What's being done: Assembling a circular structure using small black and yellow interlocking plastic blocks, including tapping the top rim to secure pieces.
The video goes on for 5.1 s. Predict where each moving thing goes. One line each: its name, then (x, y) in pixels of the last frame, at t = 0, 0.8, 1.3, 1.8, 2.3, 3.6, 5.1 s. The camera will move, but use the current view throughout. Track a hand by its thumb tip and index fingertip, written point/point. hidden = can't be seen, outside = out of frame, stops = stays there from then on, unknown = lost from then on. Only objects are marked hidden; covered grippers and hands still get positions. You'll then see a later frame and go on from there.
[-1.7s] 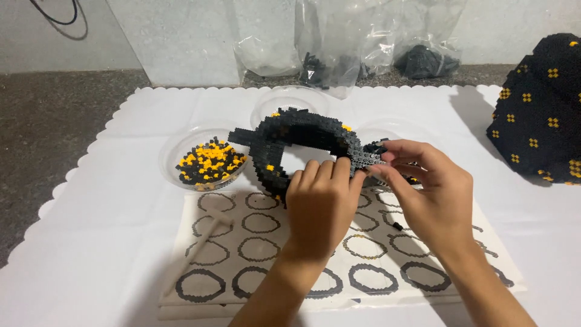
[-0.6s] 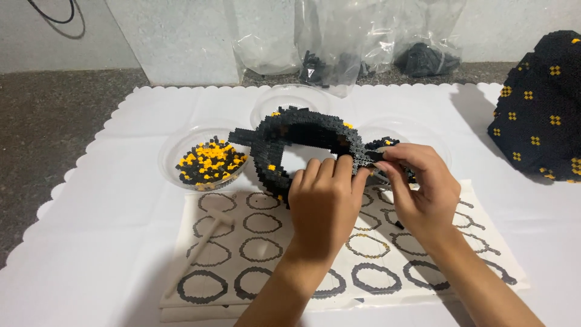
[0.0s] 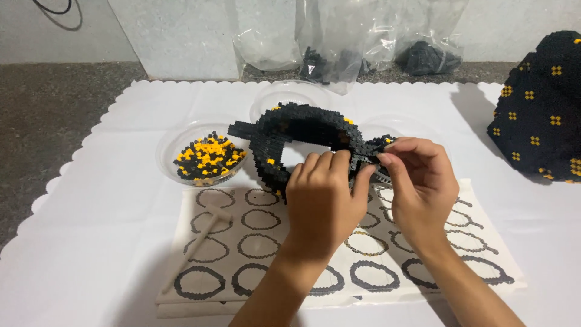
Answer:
left hand: (369, 168)/(346, 160) (360, 159)/(340, 149) (367, 155)/(345, 151) (360, 149)/(341, 146) (360, 156)/(344, 150) (354, 154)/(327, 153) (362, 126)/(324, 151)
right hand: (387, 153)/(395, 147) (385, 152)/(399, 141) (385, 147)/(393, 139) (388, 140)/(380, 135) (380, 145)/(377, 146) (379, 149)/(373, 151) (391, 148)/(381, 149)

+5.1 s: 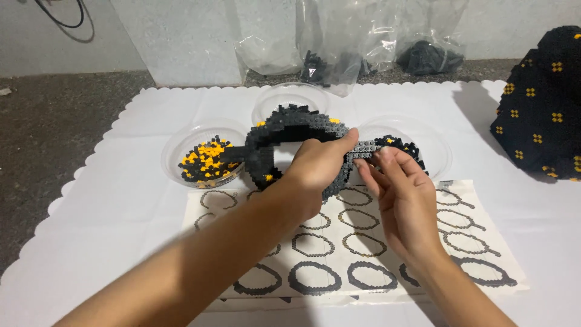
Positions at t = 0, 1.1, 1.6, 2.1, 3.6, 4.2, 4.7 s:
black and yellow circular block structure: (298, 159) (292, 163) (294, 174) (293, 173) stops
left hand: (357, 130)/(322, 155) (366, 129)/(343, 154) (375, 137)/(350, 159) (374, 133)/(350, 154) (362, 132)/(352, 148) (365, 144)/(348, 150) (356, 119)/(318, 152)
right hand: (387, 150)/(378, 151) (375, 158)/(365, 150) (367, 137)/(356, 138) (369, 142)/(359, 140) (361, 138)/(367, 135) (364, 135)/(366, 135) (362, 137)/(367, 129)

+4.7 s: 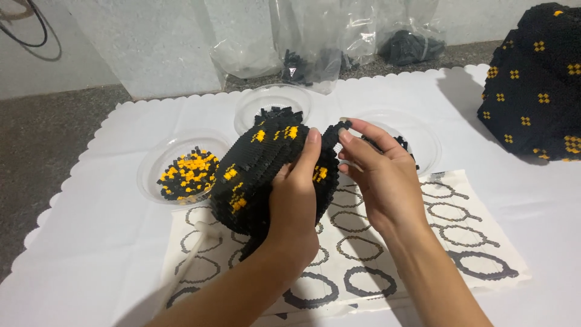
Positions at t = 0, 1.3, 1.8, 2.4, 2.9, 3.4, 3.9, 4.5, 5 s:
black and yellow circular block structure: (271, 179) (269, 171) (269, 172) (281, 175) (283, 166) (284, 161) (287, 161) (289, 159) (289, 156)
left hand: (327, 121)/(297, 157) (313, 122)/(287, 149) (315, 125)/(284, 149) (327, 163)/(320, 167) (331, 172)/(323, 163) (332, 156)/(339, 139) (341, 146)/(349, 133) (349, 145)/(352, 146) (343, 141)/(345, 144)
right hand: (341, 137)/(347, 128) (323, 150)/(336, 127) (322, 154)/(337, 135) (337, 183)/(352, 142) (343, 185)/(355, 142) (345, 170)/(358, 127) (349, 161)/(359, 122) (348, 166)/(356, 134) (362, 154)/(355, 129)

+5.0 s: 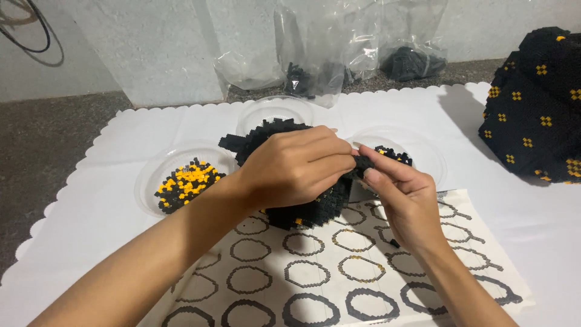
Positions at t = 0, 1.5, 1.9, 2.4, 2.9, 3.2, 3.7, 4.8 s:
black and yellow circular block structure: (294, 174) (295, 177) (291, 179) (286, 190) stops
left hand: (351, 163)/(352, 165) (356, 168)/(357, 166) (346, 168)/(361, 138) (351, 179)/(351, 165) (354, 181)/(353, 174) (353, 182)/(352, 174) (354, 179)/(351, 176) (350, 185)/(348, 175)
right hand: (368, 174)/(361, 148) (364, 178)/(362, 151) (369, 171)/(372, 139) (382, 163)/(368, 136) (381, 171)/(356, 148) (386, 173)/(358, 146) (373, 187)/(355, 149) (363, 188)/(358, 147)

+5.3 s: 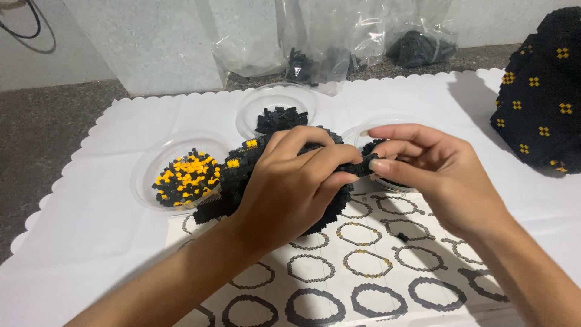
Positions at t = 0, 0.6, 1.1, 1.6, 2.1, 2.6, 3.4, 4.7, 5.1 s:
black and yellow circular block structure: (283, 183) (283, 182) (285, 180) (292, 180) (298, 177) (295, 176) (294, 174) (295, 175) (289, 169)
left hand: (355, 169)/(354, 163) (349, 163)/(350, 155) (352, 175)/(359, 160) (349, 185)/(365, 150) (347, 153)/(351, 152) (342, 144)/(350, 141) (339, 130)/(349, 129) (339, 139)/(347, 133) (319, 122)/(337, 110)
right hand: (378, 167)/(369, 132) (374, 161)/(368, 133) (361, 180)/(357, 152) (361, 186)/(368, 146) (367, 176)/(372, 142) (392, 144)/(361, 150) (395, 142)/(362, 145) (354, 151)/(355, 136) (347, 122)/(343, 123)

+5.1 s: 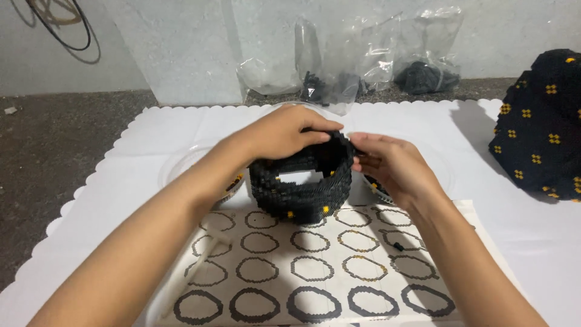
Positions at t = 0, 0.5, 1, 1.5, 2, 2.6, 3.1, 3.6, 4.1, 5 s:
small white plastic mallet: (201, 263) (201, 263) (201, 263) (201, 263) (201, 263) (201, 263) (190, 259) (307, 94) (300, 107) (294, 104)
left hand: (329, 137)/(345, 128) (310, 135)/(301, 128) (310, 132)/(305, 127) (304, 132)/(303, 124) (285, 142)/(294, 118) (283, 136)/(292, 126) (194, 272)/(184, 266) (292, 96)/(295, 112) (283, 120)/(289, 123) (277, 114)/(287, 110)
right hand: (353, 138)/(350, 140) (335, 116)/(326, 126) (338, 117)/(327, 129) (340, 120)/(330, 134) (341, 119)/(331, 135) (343, 124)/(335, 135) (331, 130)/(319, 114) stops

